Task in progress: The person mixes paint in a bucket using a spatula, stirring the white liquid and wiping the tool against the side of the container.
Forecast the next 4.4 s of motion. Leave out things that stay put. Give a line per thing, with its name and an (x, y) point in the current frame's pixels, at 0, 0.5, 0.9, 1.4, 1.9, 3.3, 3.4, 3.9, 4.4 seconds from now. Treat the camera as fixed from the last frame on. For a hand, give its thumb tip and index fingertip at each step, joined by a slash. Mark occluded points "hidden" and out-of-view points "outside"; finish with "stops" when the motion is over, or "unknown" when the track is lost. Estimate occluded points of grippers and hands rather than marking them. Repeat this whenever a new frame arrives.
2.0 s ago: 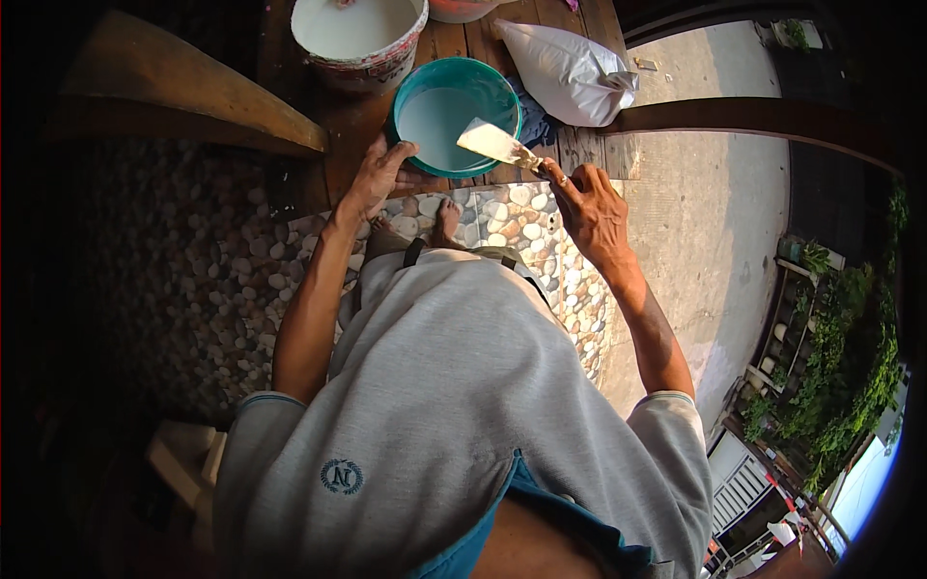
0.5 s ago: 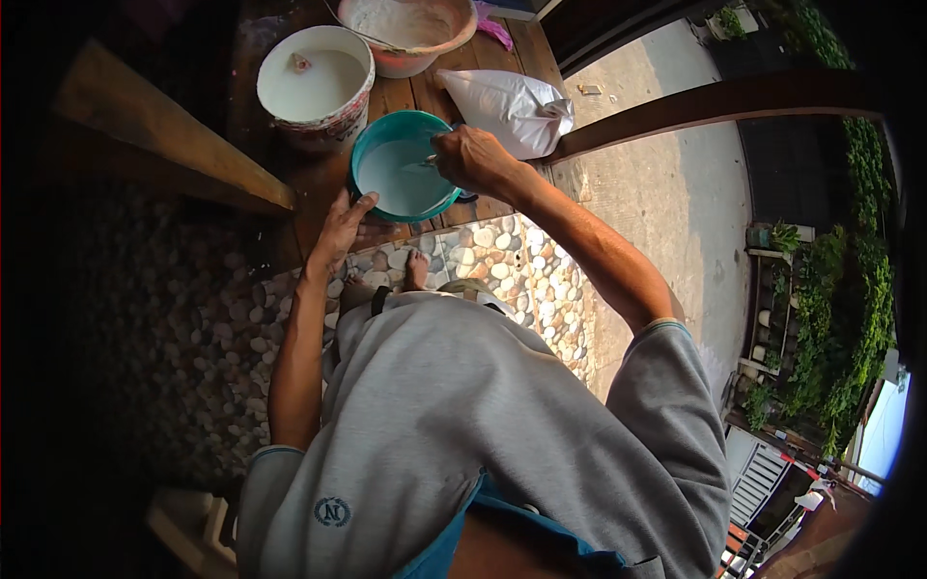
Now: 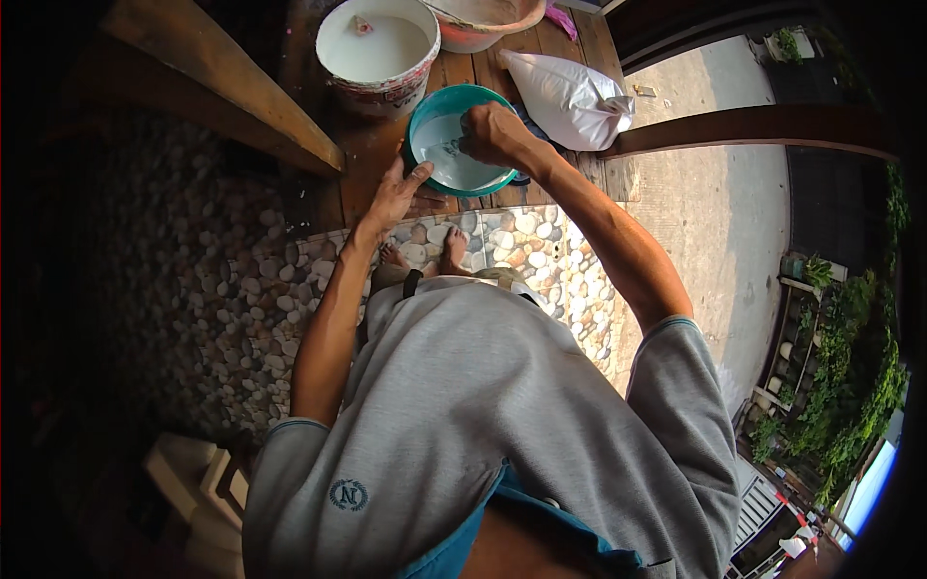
metal putty spatula: (458, 146) (444, 143) (447, 155) (446, 137) (454, 128) (452, 135) (470, 133) (476, 133) (483, 138)
right hand: (467, 141)/(476, 135) (464, 131)/(463, 127) (466, 137)/(467, 130) (462, 133)/(470, 127) (466, 125)/(475, 119) (467, 125)/(472, 127) (474, 122)/(480, 124) (479, 124)/(484, 126) (483, 124)/(488, 127)

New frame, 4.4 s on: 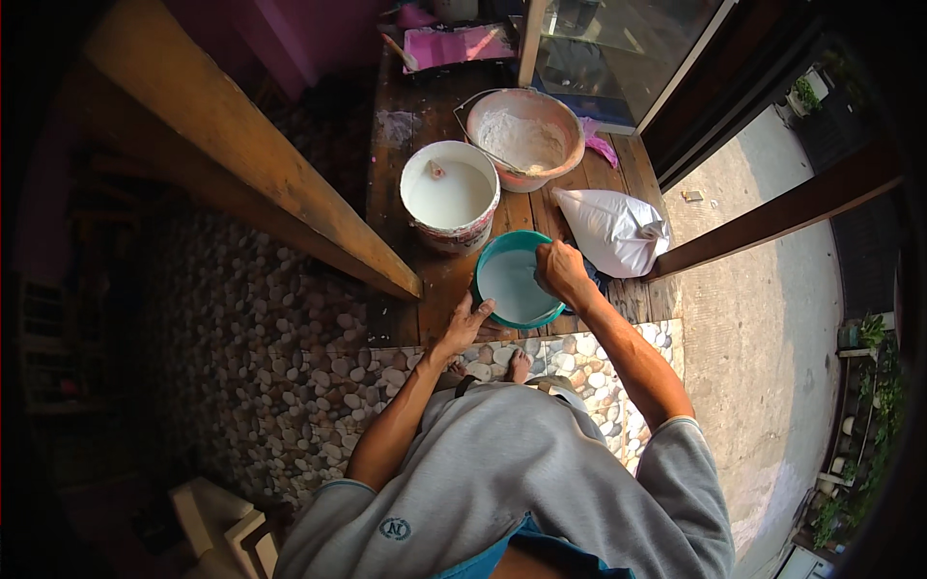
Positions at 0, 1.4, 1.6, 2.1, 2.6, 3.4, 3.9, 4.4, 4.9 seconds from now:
metal putty spatula: (539, 274) (540, 263) (525, 267) (537, 279) (530, 273) (557, 280) (561, 279) (562, 284) (560, 289)
left hand: (494, 297)/(488, 286) (493, 297)/(486, 285) (492, 298)/(486, 290) (493, 297)/(487, 288) (493, 296)/(487, 289) (492, 301)/(468, 286) (491, 298)/(467, 287) (490, 298)/(472, 293) (486, 301)/(465, 294)
right hand: (538, 262)/(543, 263) (539, 252)/(540, 252) (531, 253)/(533, 254) (541, 268)/(541, 267) (540, 271)/(549, 268) (575, 291)/(585, 290) (589, 291)/(593, 295) (594, 298)/(595, 306) (587, 312)/(593, 307)

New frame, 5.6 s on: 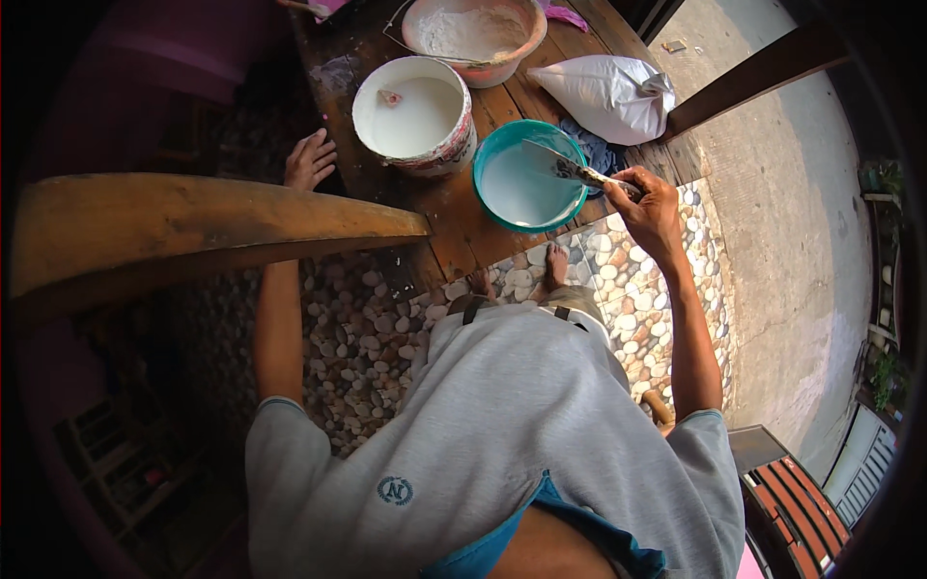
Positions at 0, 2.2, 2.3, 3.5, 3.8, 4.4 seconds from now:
metal putty spatula: (571, 168) (554, 144) stops
paint-covered brush: (390, 98) (390, 98) (390, 98) (392, 97) (409, 92) (385, 108)
left hand: (315, 133)/(322, 134) (375, 100)/(378, 92) (376, 99)/(378, 92) (378, 88)/(375, 85) (369, 87)/(362, 83) (345, 87)/(352, 69)
right hand: (608, 184)/(615, 185) (475, 200)/(483, 177) (476, 201)/(484, 178) (483, 202)/(489, 181) (437, 117)/(440, 94) (362, 91)/(364, 76)

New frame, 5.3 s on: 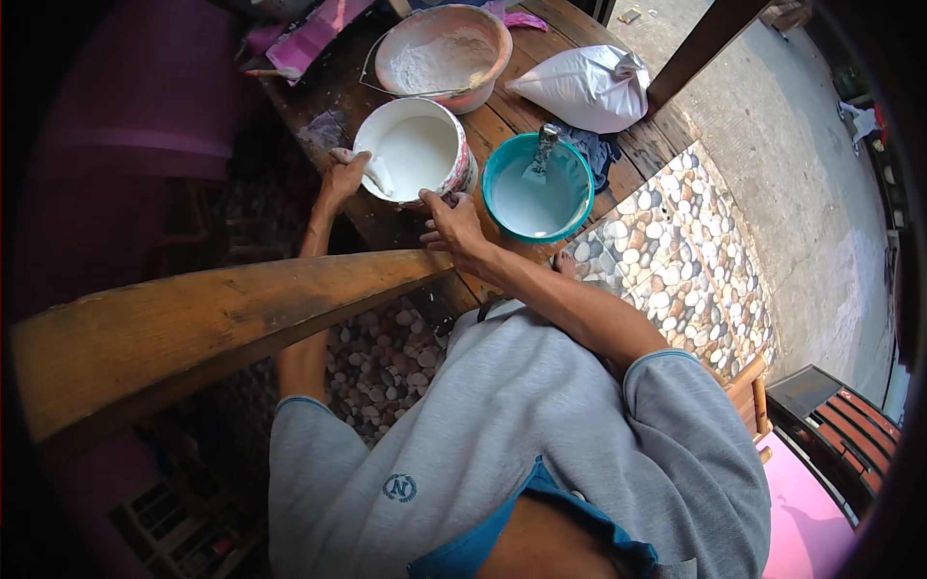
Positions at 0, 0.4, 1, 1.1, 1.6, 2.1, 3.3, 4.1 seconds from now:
white paint bucket with red label: (414, 152) (417, 152) (424, 159) (429, 157) (441, 159) (442, 162) (441, 163) (409, 149)
paint-covered brush: (368, 168) (372, 167) (377, 162) (380, 159) (396, 155) (396, 157) (399, 159) (368, 160)
left hand: (366, 153)/(358, 161) (372, 146)/(361, 156) (375, 142)/(359, 147) (380, 140)/(360, 145) (393, 128)/(363, 131) (394, 133)/(367, 124) (399, 131)/(369, 124) (360, 142)/(360, 144)
right hand: (422, 193)/(441, 203) (433, 187)/(445, 187) (436, 208)/(430, 208) (439, 210)/(431, 209) (444, 211)/(429, 216) (440, 216)/(426, 220) (444, 214)/(427, 220) (417, 190)/(433, 192)

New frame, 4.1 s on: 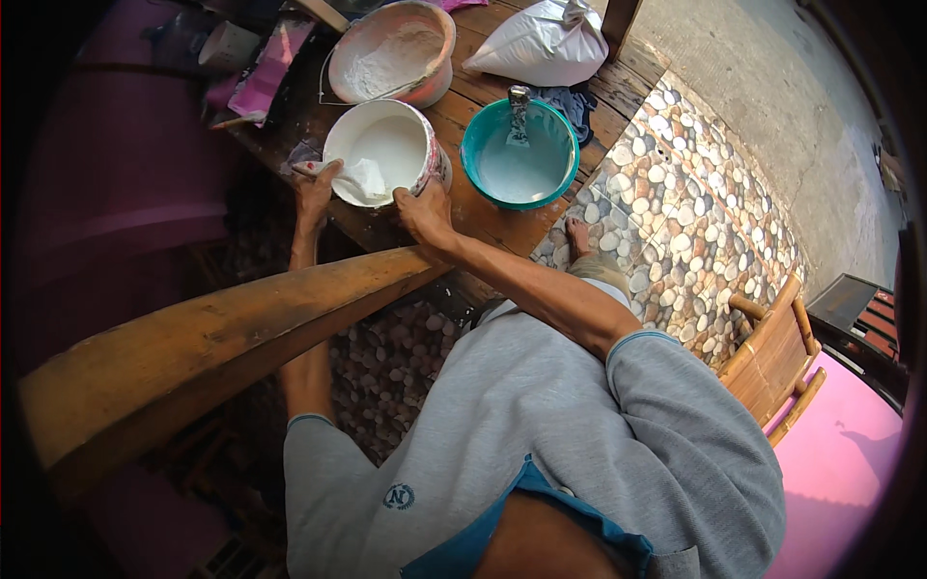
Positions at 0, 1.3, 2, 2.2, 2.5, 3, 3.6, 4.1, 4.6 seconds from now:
metal putty spatula: (519, 117) (513, 133) (508, 151) (503, 143) (510, 163) (514, 164) (517, 164) (504, 166) (524, 152)
left hand: (336, 161)/(336, 163) (330, 162)/(324, 168) (384, 320)/(386, 314) (474, 248)/(476, 235) (467, 176)/(466, 166) (469, 180)/(478, 177) (470, 182)/(476, 179) stops
right hand: (401, 190)/(419, 188) (514, 133)/(513, 124) (509, 151)/(510, 140) (500, 140)/(502, 129) (501, 150)/(504, 141) (511, 153)/(514, 142) (512, 153)/(517, 142) (506, 165)/(507, 152) (525, 144)/(522, 133)

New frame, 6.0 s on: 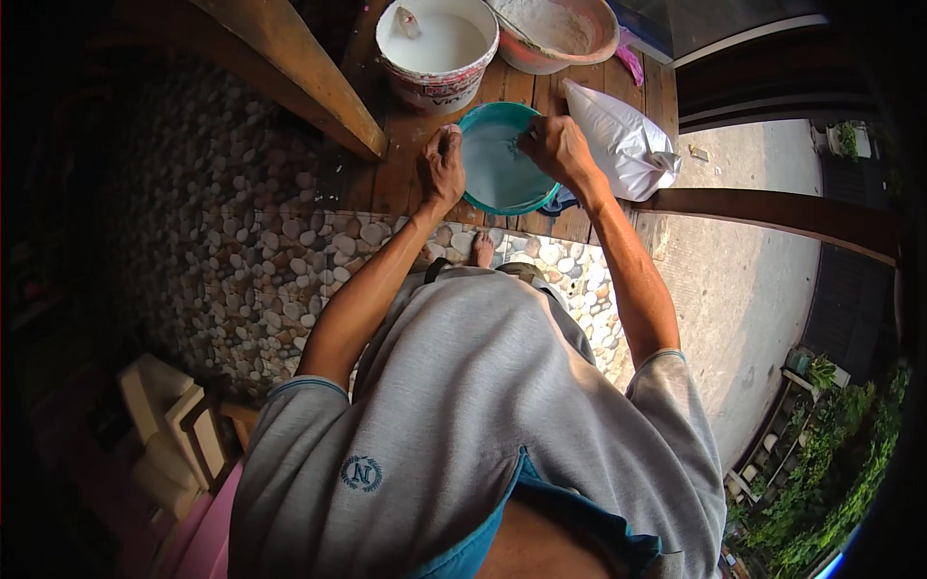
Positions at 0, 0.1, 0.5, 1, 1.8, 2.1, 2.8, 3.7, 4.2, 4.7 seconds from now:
metal putty spatula: (517, 145) (523, 163) (522, 147) (488, 158) (510, 147) (492, 170) (532, 150) (513, 177) (504, 178) (488, 158)
right hand: (522, 138)/(533, 136) (527, 153)/(539, 154) (526, 138)/(538, 138) (497, 151)/(509, 149) (519, 141)/(529, 145) (500, 163)/(514, 160) (534, 148)/(543, 144) (519, 166)/(530, 163) (512, 168)/(523, 166) (496, 156)/(509, 155)

